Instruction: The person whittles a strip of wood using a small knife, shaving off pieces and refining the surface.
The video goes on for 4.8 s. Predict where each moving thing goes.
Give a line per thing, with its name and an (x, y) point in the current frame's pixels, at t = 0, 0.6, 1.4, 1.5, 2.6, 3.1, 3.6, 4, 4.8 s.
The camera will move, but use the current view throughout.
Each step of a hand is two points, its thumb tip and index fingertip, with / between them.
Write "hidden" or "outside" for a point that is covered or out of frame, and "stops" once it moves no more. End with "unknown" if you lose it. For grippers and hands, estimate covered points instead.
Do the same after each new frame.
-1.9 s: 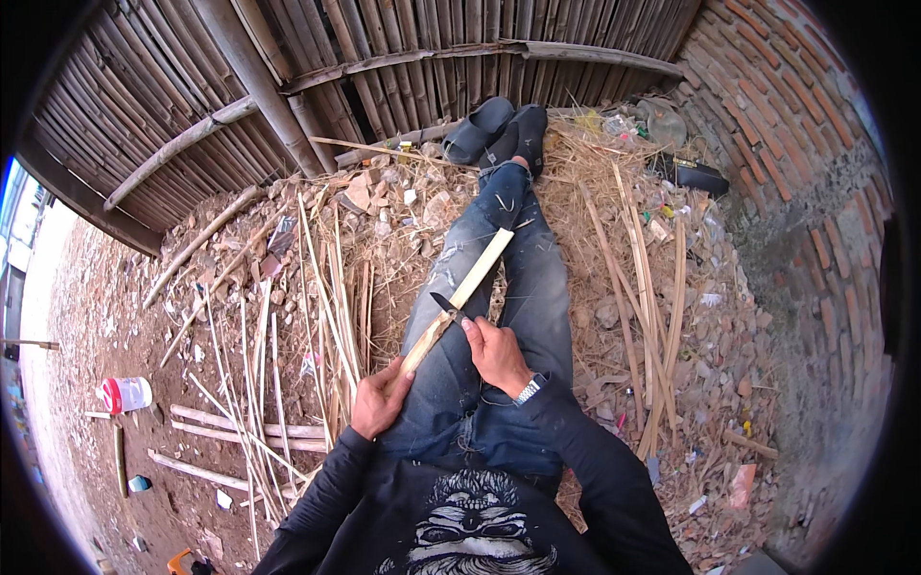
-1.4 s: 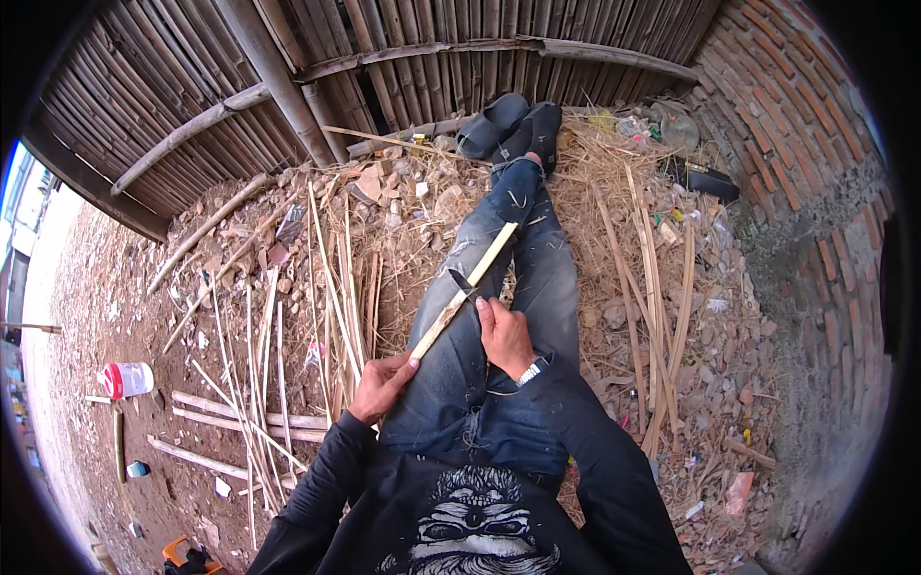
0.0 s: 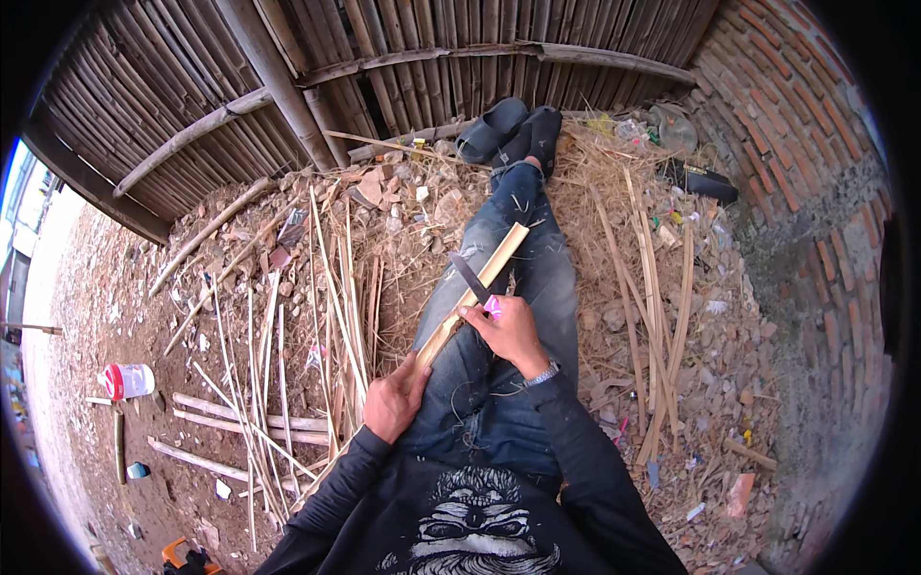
long pale bamboo strip: (426, 355) (424, 356) (426, 353) (426, 353) (425, 354) (425, 359) (424, 360) (416, 371) (415, 368)
small knife with pink handle: (482, 293) (539, 293) (483, 300) (477, 306) (485, 328) (491, 326) (469, 320) (530, 278) (518, 310)
right hand: (463, 309)/(482, 320) (538, 298)/(545, 301) (489, 304)/(496, 324) (485, 313)/(493, 333) (472, 349)/(486, 352) (486, 326)/(506, 338) (475, 322)/(497, 332) (526, 288)/(543, 301) (517, 317)/(534, 332)

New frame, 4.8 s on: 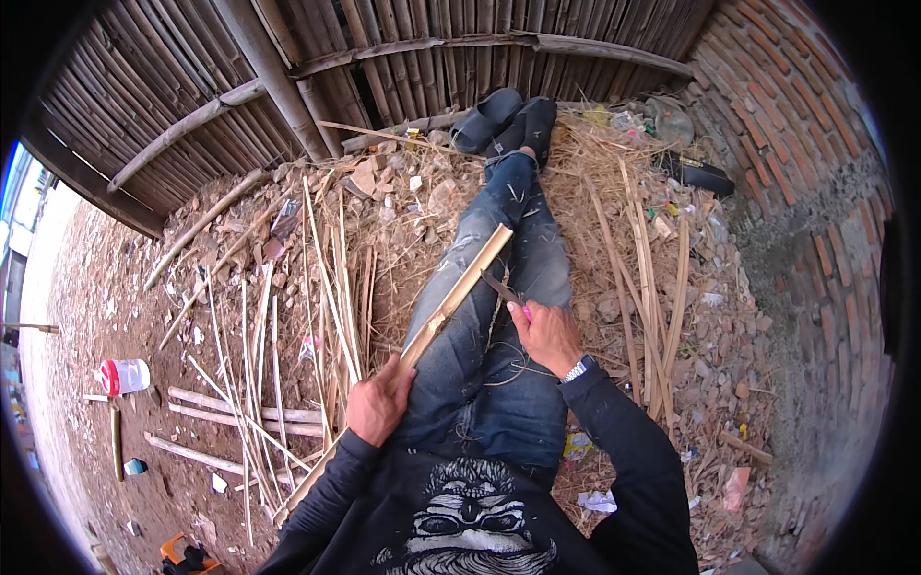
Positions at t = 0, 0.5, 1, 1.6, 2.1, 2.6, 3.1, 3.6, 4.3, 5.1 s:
long pale bamboo strip: (409, 358) (406, 358) (404, 360) (405, 357) (404, 361) (404, 371) (405, 365) (393, 373) (450, 320) (438, 361)
small knife with pink handle: (512, 299) (505, 299) (526, 280) (499, 284) (544, 238) (470, 301) (581, 225) (629, 195) (574, 241) (528, 282)
left hand: (412, 373)/(396, 354) (408, 375)/(391, 356) (404, 379)/(387, 363) (405, 375)/(400, 368) (396, 379)/(396, 376) (391, 387)/(407, 395) (397, 391)/(389, 380) (392, 391)/(376, 373) (454, 338)/(440, 312) unknown
right hand: (511, 306)/(528, 322) (506, 308)/(526, 320) (526, 286)/(542, 301) (495, 296)/(514, 308) (540, 243)/(552, 263) (472, 306)/(496, 319) (553, 222)/(556, 235) (601, 201)/(611, 216) (537, 245)/(552, 248) (505, 289)/(515, 293)

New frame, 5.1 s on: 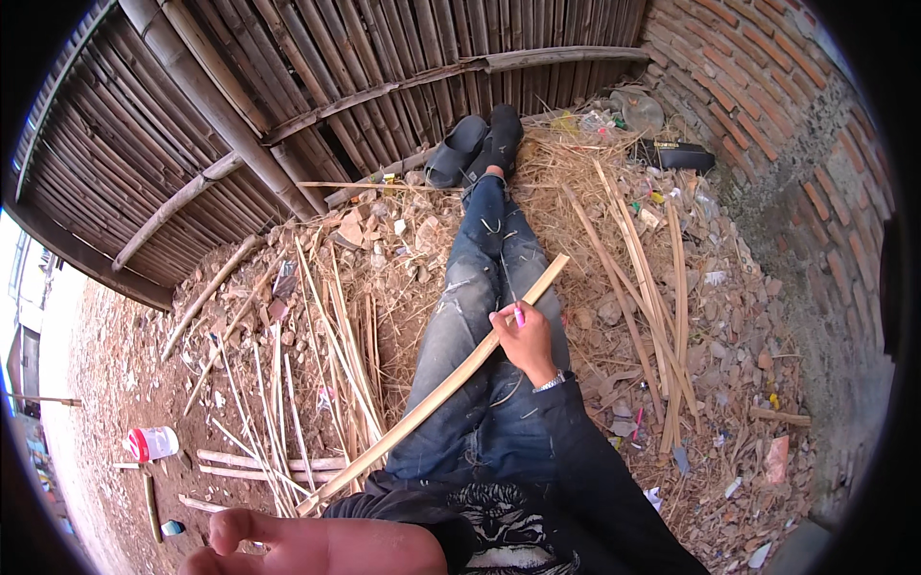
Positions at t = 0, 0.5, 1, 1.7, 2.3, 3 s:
long pale bamboo strip: (440, 394) (468, 368) (486, 292) (473, 286) (440, 325) (438, 344)
small knife with pink handle: (515, 303) (558, 309) (551, 281) (556, 198) (485, 292) (478, 323)
right hand: (493, 314)/(504, 316) (545, 312)/(545, 324) (530, 288)/(515, 291) (519, 212)/(524, 232) (479, 298)/(505, 314) (479, 329)/(507, 329)

